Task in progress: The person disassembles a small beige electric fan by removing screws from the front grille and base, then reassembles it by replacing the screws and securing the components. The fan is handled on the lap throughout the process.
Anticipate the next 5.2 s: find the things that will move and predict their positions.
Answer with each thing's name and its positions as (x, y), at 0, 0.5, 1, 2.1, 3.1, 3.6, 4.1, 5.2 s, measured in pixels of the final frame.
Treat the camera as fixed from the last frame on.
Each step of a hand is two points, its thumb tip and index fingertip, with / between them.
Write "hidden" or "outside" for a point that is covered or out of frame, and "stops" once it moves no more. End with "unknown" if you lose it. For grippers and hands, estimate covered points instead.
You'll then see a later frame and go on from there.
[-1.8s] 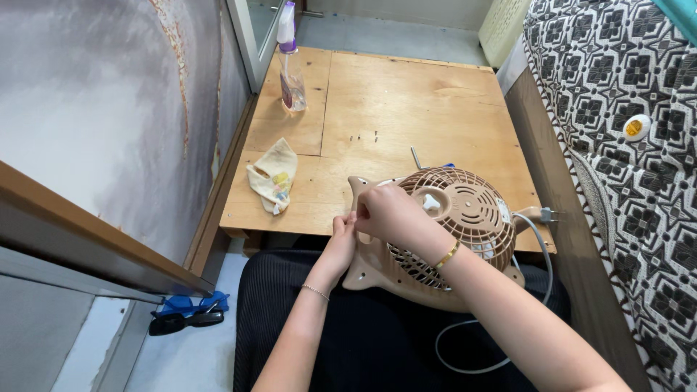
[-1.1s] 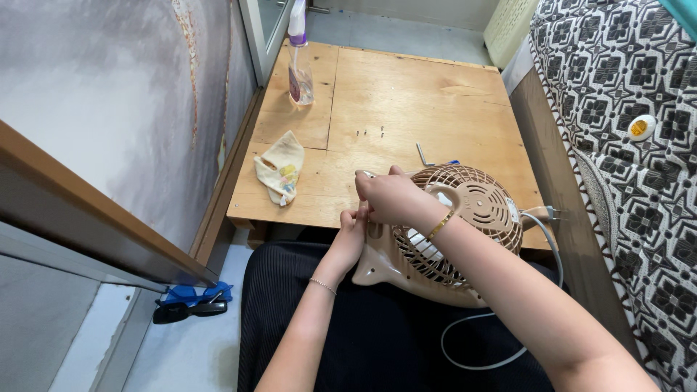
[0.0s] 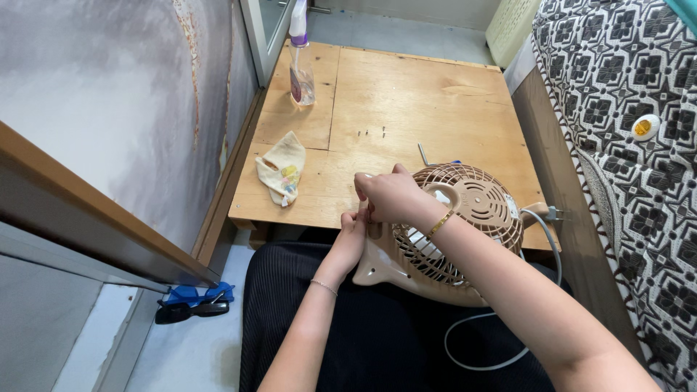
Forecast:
small beige electric fan: (446, 234) (444, 232) (442, 229) (440, 238) (444, 243) (432, 245) (435, 240) (434, 239)
blue-handled screwdriver: (455, 162) (455, 162) (455, 162) (455, 162) (449, 164) (415, 168) (399, 197) (382, 201)
right hand: (372, 215)/(367, 196) (372, 212)/(366, 197) (367, 211)/(364, 200) (419, 170)/(431, 165) (468, 167)/(466, 158) (411, 166)/(420, 146) (395, 191)/(406, 173) (374, 193)/(380, 169)

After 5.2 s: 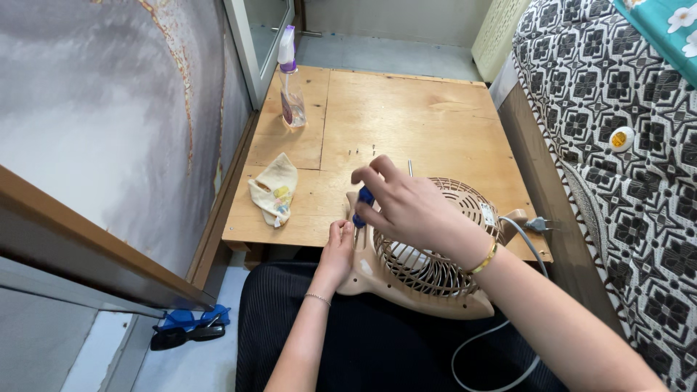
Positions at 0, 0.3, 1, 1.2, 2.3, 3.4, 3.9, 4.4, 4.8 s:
small beige electric fan: (427, 248) (427, 248) (427, 246) (427, 245) (447, 239) stops
blue-handled screwdriver: (362, 213) (367, 217) (373, 211) (366, 216) (372, 215) (375, 204) (376, 206) stops
left hand: (348, 223)/(348, 223) (349, 223)/(348, 223) (349, 221)/(348, 223) (349, 222)/(348, 223) (387, 215)/(367, 187) (384, 208)/(365, 180) (389, 216)/(372, 201) (392, 213)/(382, 190) (390, 209)/(372, 176)
right hand: (358, 206)/(364, 183) (377, 216)/(375, 192) (377, 208)/(376, 188) (357, 203)/(380, 186) (357, 202)/(367, 181) (393, 209)/(376, 185) (354, 199)/(396, 207) (393, 202)/(390, 183) (369, 193)/(388, 174)

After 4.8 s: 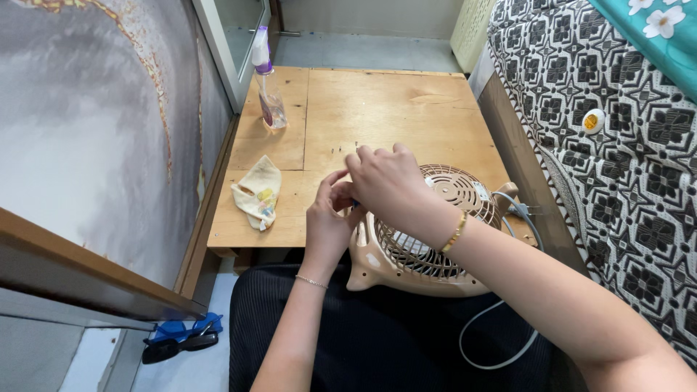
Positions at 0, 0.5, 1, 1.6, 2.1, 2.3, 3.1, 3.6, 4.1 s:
blue-handled screwdriver: (356, 205) (365, 207) (355, 223) (358, 210) (362, 217) (363, 214) (354, 216) (358, 218) (356, 230)
left hand: (369, 204)/(349, 173) (380, 211)/(367, 194) (351, 217)/(343, 198) (361, 241)/(354, 228) (368, 247)/(343, 231) (377, 232)/(346, 208) (365, 217)/(360, 202) (369, 221)/(358, 209) (366, 244)/(341, 232)
right hand: (346, 189)/(363, 170) (353, 177)/(382, 191) (364, 209)/(348, 193) (362, 210)/(336, 182) (358, 200)/(365, 196) (352, 199)/(368, 194) (366, 218)/(354, 190) (365, 211)/(372, 200) (367, 215)/(366, 211)

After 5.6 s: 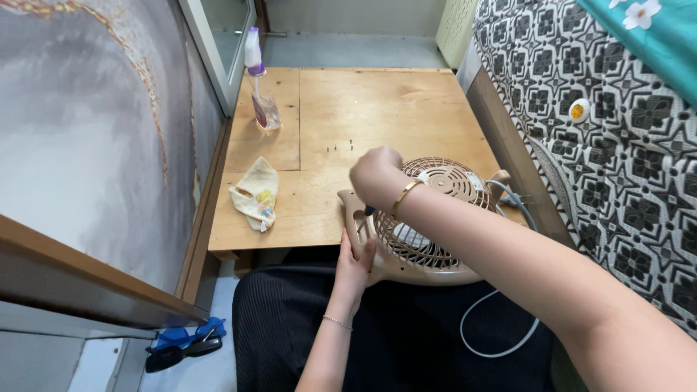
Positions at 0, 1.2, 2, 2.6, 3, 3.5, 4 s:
blue-handled screwdriver: (369, 210) (341, 179) stops
L-shaped metal key: (388, 160) (388, 160) (359, 133) (363, 222) hidden hidden hidden
left hand: (373, 238)/(355, 222) (319, 239)/(320, 230) (320, 236)/(320, 228) (333, 232)/(334, 224) (342, 235)/(341, 225) stops
right hand: (376, 202)/(376, 189) (353, 157)/(361, 151) (368, 134)/(377, 134) (376, 213)/(371, 201) (369, 213)/(372, 207) (369, 210)/(369, 201) (372, 214)/(374, 209)

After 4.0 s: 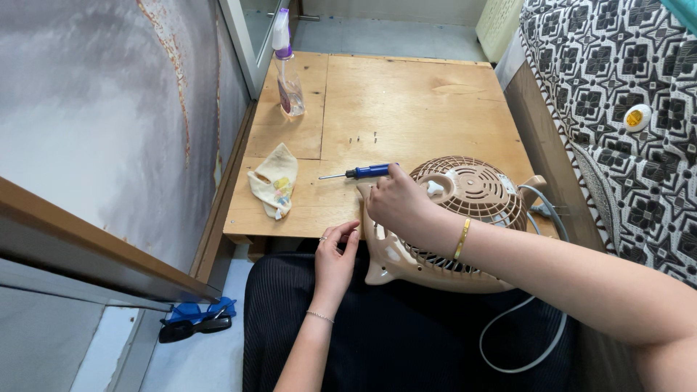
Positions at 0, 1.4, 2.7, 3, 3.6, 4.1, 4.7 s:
left hand: (357, 233)/(357, 222) (369, 228)/(365, 220) (380, 223)/(371, 227) (378, 223)/(371, 227) (383, 223)/(375, 224) (380, 219)/(371, 225) (391, 251)/(365, 229)
right hand: (390, 209)/(393, 204) (376, 223)/(381, 217) (390, 216)/(388, 215) (385, 215)/(386, 213) (373, 210)/(374, 207) (376, 213)/(368, 208) (388, 219)/(389, 214)

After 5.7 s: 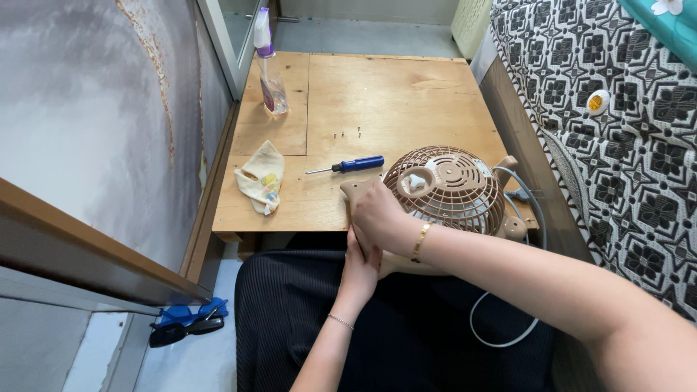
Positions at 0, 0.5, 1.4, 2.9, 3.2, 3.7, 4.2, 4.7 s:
small beige electric fan: (432, 211) (432, 212) (430, 212) (446, 200) (445, 203) (443, 200) (438, 198) (444, 197)
left hand: (379, 241)/(349, 218) (380, 240)/(349, 220) (370, 220)/(363, 218) (383, 193)/(380, 185) (364, 197)/(358, 180) (367, 205)/(363, 187) (364, 205)/(359, 189) (368, 208)/(368, 193)
right hand: (375, 228)/(375, 219) (373, 236)/(356, 194) (368, 214)/(359, 205) (393, 191)/(389, 185) (393, 189)/(389, 186) (393, 194)/(387, 191) (374, 197)/(376, 196) (377, 215)/(378, 203)

